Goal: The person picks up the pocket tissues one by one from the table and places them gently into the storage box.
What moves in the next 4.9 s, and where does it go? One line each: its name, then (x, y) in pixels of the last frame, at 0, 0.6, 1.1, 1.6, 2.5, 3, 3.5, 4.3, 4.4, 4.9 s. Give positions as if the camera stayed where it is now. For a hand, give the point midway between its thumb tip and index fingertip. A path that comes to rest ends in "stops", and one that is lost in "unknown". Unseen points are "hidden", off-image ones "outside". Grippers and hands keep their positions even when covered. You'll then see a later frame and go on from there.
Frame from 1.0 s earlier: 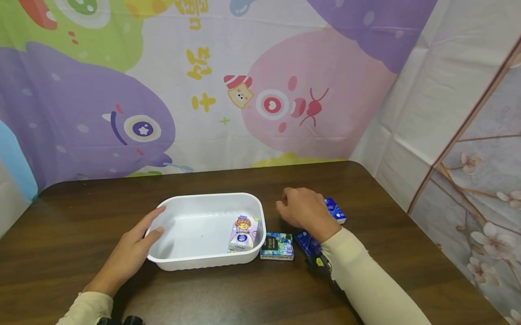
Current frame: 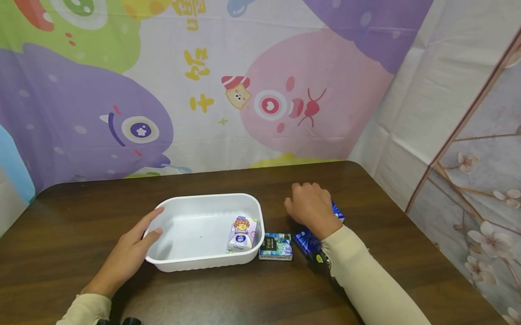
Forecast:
purple cartoon tissue pack: hidden hidden hidden hidden hidden hidden (283, 203) (281, 212) (280, 213) (282, 217)
right hand: (289, 196) (293, 199) (292, 204) (292, 207) (289, 204) (286, 199) (277, 193) (272, 198) (272, 200) (274, 202)

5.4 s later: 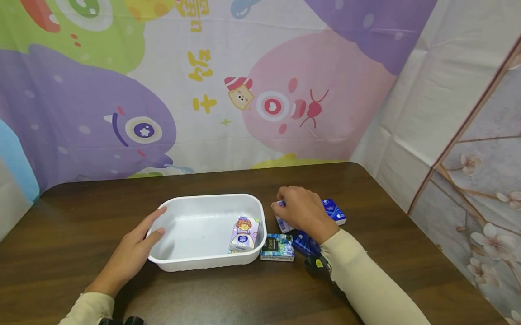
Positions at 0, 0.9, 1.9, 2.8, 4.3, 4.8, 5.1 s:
purple cartoon tissue pack: (283, 218) (275, 209) (273, 204) (270, 199) (260, 200) (257, 198) (252, 198)
right hand: (273, 200) (271, 193) (270, 189) (269, 185) (256, 194) (253, 194) (249, 198)

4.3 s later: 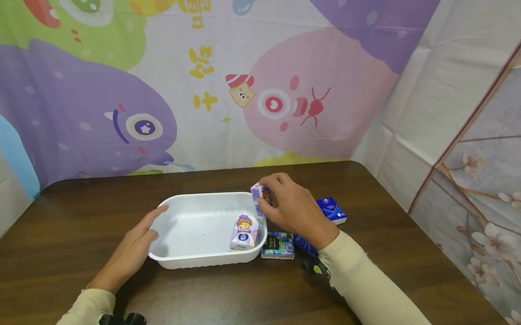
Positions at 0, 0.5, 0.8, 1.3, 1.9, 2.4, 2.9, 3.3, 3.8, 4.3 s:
purple cartoon tissue pack: (261, 199) (258, 196) (253, 197) (240, 205) (226, 217) (223, 223) (220, 230) (218, 232) (215, 236) (211, 240)
right hand: (257, 192) (254, 193) (250, 196) (238, 204) (225, 215) (221, 224) (217, 232) (217, 232) (212, 237) (211, 246)

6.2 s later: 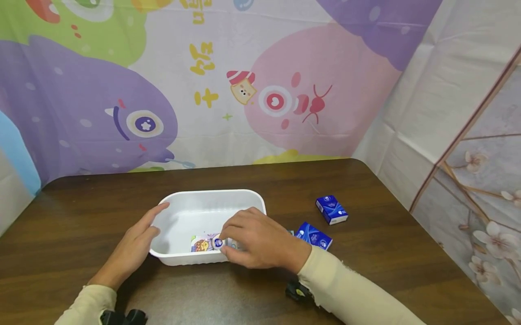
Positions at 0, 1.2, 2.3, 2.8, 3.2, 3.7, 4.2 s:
dark blue tissue pack: (331, 209) (331, 209) (331, 209) (331, 209) (331, 209) (331, 209) (343, 211)
right hand: (223, 241) (237, 220) (270, 195) (284, 194) (292, 192) (300, 190) (306, 193)

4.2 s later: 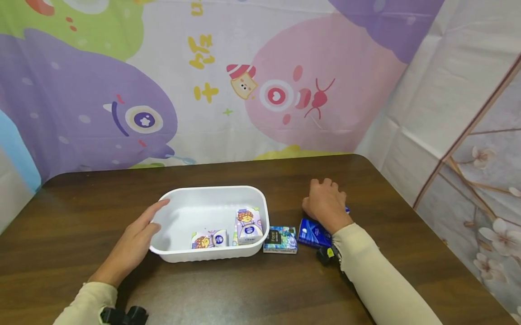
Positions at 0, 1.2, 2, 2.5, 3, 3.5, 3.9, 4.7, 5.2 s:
dark blue tissue pack: (347, 209) (302, 199) (302, 199) (300, 197) (298, 197) (297, 199) (297, 200) (294, 202) (291, 203)
right hand: (307, 190) (299, 194) (299, 197) (295, 192) (294, 191) (293, 192) (292, 192) (288, 189) (286, 190)

